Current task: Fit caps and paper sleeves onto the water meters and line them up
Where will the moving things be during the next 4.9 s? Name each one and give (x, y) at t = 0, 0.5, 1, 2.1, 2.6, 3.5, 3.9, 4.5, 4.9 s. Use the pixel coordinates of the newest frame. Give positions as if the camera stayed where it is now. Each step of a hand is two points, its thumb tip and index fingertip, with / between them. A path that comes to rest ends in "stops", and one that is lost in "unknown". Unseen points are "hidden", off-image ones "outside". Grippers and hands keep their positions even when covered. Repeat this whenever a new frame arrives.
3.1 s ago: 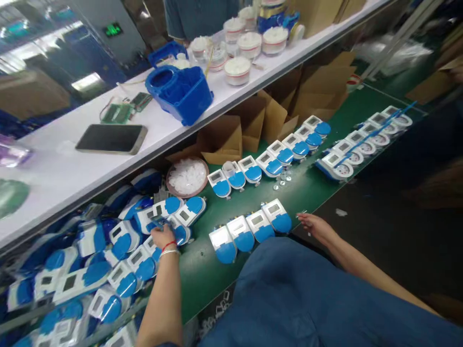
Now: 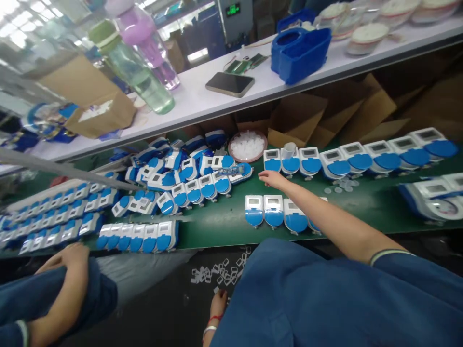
blue and white water meter: (315, 222) (318, 215) (321, 208) (336, 221) (342, 220) (342, 220) (342, 220) (344, 218) (347, 218)

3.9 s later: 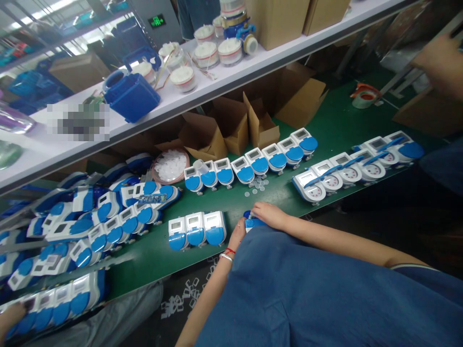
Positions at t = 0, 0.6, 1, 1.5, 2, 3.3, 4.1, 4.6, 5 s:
blue and white water meter: (253, 222) (253, 220) (254, 220) (253, 221) (255, 220) (270, 208) (279, 201) stops
blue and white water meter: (215, 228) (215, 228) (215, 228) (215, 228) (215, 228) (213, 228) (227, 224) (241, 225) (244, 228)
small translucent plastic cap: hidden hidden hidden hidden hidden hidden (252, 195) (251, 207) (231, 220)
left hand: (249, 230)/(249, 219) (251, 229)/(252, 219) (249, 229)/(248, 218) (249, 229)/(250, 219) (250, 230)/(249, 219) (230, 218)/(222, 208) (222, 213)/(214, 210) (240, 237)/(227, 221) (244, 242)/(232, 226)
right hand: (255, 216)/(254, 216) (258, 215)/(259, 214) (260, 213)/(259, 211) (255, 214)/(259, 211) (251, 212)/(248, 209) (266, 205)/(275, 199) (254, 198)/(253, 197) (251, 210)/(248, 204) (238, 222)/(233, 220)

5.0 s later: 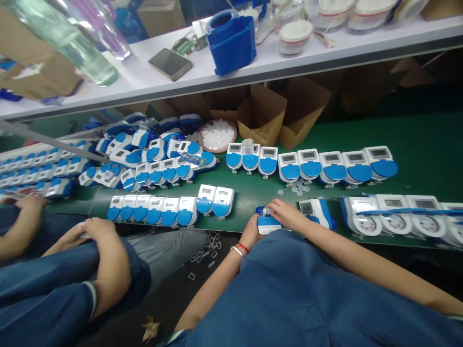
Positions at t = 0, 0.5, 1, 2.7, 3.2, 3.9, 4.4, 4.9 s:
blue and white water meter: (268, 222) (269, 221) (272, 222) (273, 212) (273, 208) (274, 202) stops
blue and white water meter: (224, 201) (224, 201) (224, 201) (224, 201) (224, 200) (236, 201) (257, 219) (257, 221)
small translucent plastic cap: hidden hidden hidden hidden hidden hidden (270, 197) (253, 209)
left hand: (270, 235)/(262, 215) (269, 234)/(264, 215) (271, 232)/(269, 216) (267, 207)/(263, 198) (224, 199)/(222, 188) (239, 197)/(229, 195) (258, 231)/(248, 213) (260, 232)/(250, 214)
right hand: (273, 214)/(268, 211) (272, 216)/(269, 212) (271, 213)/(279, 212) (273, 204)/(276, 203) unknown

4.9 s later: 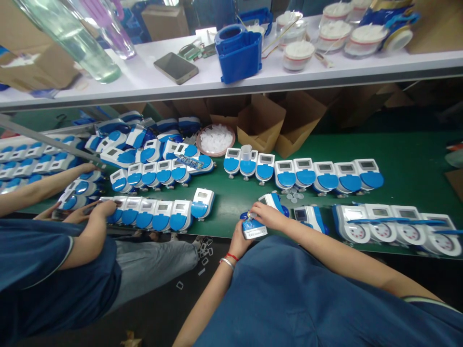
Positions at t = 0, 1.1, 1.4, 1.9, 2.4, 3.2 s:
blue and white water meter: (253, 227) (250, 217) (245, 212) (239, 202) stops
blue and white water meter: (202, 203) (202, 203) (202, 203) (202, 203) (204, 202) (213, 216)
small translucent plastic cap: (250, 214) (247, 203) (239, 196) hidden hidden hidden
left hand: (256, 238)/(246, 220) (253, 228)/(243, 211) (243, 206)/(243, 201) (233, 195)/(234, 195) (208, 193)/(200, 185) (215, 223)/(204, 211)
right hand: (255, 217)/(251, 214) (286, 195)/(286, 193) (291, 196)/(289, 195) (292, 196)/(292, 196) (291, 199)/(292, 196) (259, 210)/(257, 203)

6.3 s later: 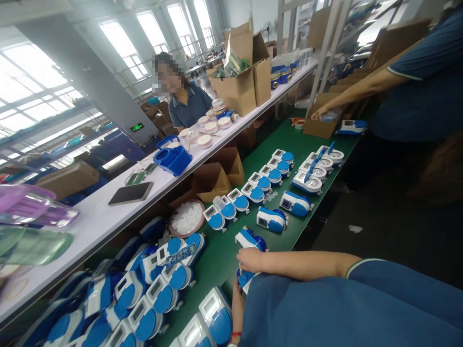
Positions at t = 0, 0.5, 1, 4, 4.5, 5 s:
blue and white water meter: (246, 278) (246, 277) (240, 275) (234, 271) stops
white printed label sheet: hidden hidden hidden (312, 248) (356, 246) (429, 261)
right hand: (242, 269)/(244, 264) (243, 267)/(245, 265) (253, 270)/(247, 264) (313, 237)/(306, 239) (347, 214)/(338, 216) (420, 241)/(408, 243)

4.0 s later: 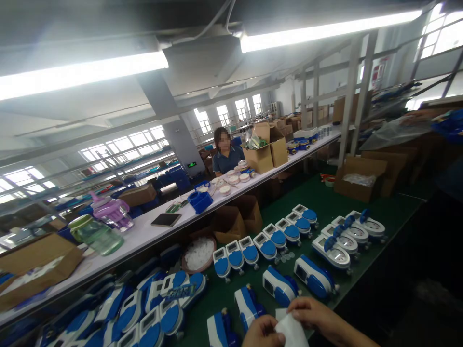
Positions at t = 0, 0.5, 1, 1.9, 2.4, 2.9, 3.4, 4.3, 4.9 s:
white printed label sheet: (291, 330) (330, 344) outside outside outside (342, 305) (300, 272) (305, 261) (320, 275)
left hand: (284, 338)/(280, 333) (314, 339)/(312, 344) outside outside outside (330, 328)/(322, 314) (304, 282)/(303, 280) (312, 261)/(305, 259) (332, 281)/(318, 274)
right hand: (293, 315)/(290, 316) (327, 298)/(323, 299) outside outside outside (352, 298)/(341, 295) (312, 269)/(306, 260) (308, 253)/(305, 257) (329, 273)/(328, 277)

